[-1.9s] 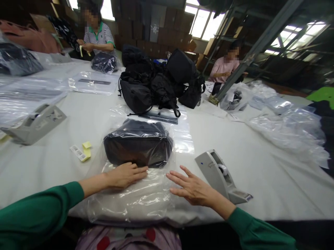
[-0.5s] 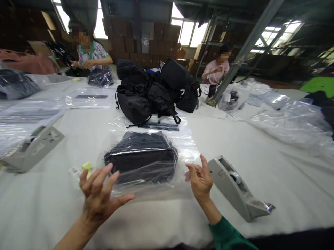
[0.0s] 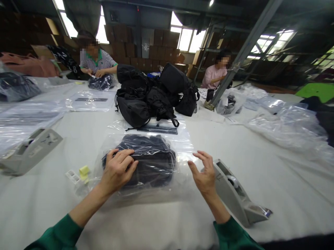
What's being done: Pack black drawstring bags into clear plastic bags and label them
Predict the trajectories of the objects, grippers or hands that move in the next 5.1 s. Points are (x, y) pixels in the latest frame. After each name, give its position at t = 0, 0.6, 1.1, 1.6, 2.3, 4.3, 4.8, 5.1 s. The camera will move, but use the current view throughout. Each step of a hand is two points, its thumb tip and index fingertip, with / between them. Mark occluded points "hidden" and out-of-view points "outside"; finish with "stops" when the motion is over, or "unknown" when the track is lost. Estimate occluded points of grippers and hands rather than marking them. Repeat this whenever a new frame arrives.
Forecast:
black drawstring bag in clear plastic bag: (141, 163) (135, 165) (134, 163) (132, 162) (131, 164) hidden hidden (133, 169)
right hand: (189, 161)/(193, 155) (162, 164)/(163, 167) (161, 156)/(162, 158) (157, 156)/(157, 147) (156, 158)/(161, 159) (262, 201)/(258, 203) outside outside

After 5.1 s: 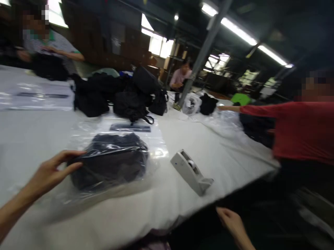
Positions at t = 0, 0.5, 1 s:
black drawstring bag in clear plastic bag: (109, 162) (99, 161) (99, 161)
left hand: (88, 160)/(90, 151) (80, 158)/(84, 150) (85, 161)/(83, 151)
right hand: (220, 211)/(218, 210) (104, 165)/(108, 169) (90, 157)/(97, 155)

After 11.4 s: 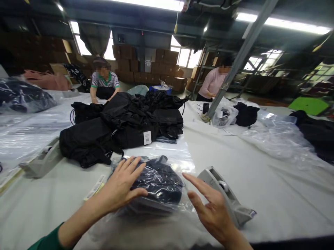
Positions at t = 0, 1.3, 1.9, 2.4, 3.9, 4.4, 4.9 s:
black drawstring bag in clear plastic bag: (150, 183) (139, 178) (143, 181) stops
yellow label backing strip: (95, 188) (87, 184) outside (77, 236) outside (84, 174) (96, 180)
white barcode label: hidden hidden hidden (122, 221) (111, 232) (134, 193) (133, 190)
left hand: (146, 191)/(148, 167) (101, 165)/(98, 165) (114, 214)/(124, 182) (85, 236)/(103, 193) (108, 226)/(102, 246) (74, 172)/(71, 184) (124, 170)/(126, 177)
right hand: (190, 192)/(184, 174) (156, 173)/(155, 163) (100, 212)/(105, 221) (129, 211)/(131, 209) (107, 231)/(107, 237) (140, 185)/(138, 196) (138, 179)/(138, 194)

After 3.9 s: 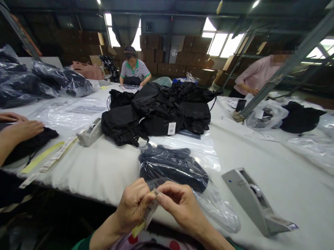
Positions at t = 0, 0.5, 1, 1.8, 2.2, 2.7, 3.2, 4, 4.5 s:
yellow label backing strip: (145, 219) (122, 151) (127, 160) stops
white barcode label: (155, 197) (171, 172) (170, 169) (175, 161) (175, 163) (177, 170) (178, 180) (180, 166) (185, 170)
left hand: (152, 191)/(146, 205) (117, 147)/(114, 156) (160, 152)/(160, 159) (168, 159)/(165, 163) (168, 161)/(167, 164) (177, 161)/(172, 166) (180, 170)/(177, 173) (178, 158)/(175, 164) (176, 166)/(178, 169)
right hand: (154, 194)/(153, 199) (178, 167)/(174, 175) (176, 161)/(174, 174) (180, 162)/(174, 163) (184, 161)/(177, 165) (185, 163)/(181, 167) (181, 172)/(180, 176) (194, 161)/(186, 160) (190, 169)/(186, 175)

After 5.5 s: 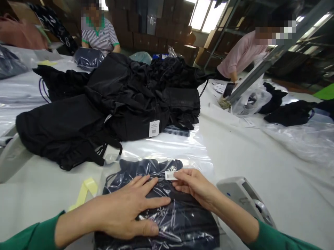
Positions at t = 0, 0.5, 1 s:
black drawstring bag in clear plastic bag: (157, 208) (156, 199) (157, 200)
white barcode label: (171, 176) (162, 177) (160, 180)
left hand: (153, 232)/(166, 198) (154, 235)/(166, 201) (150, 239)/(166, 198)
right hand: (171, 173)/(174, 178) (164, 174)/(170, 181) (162, 178)/(168, 186)

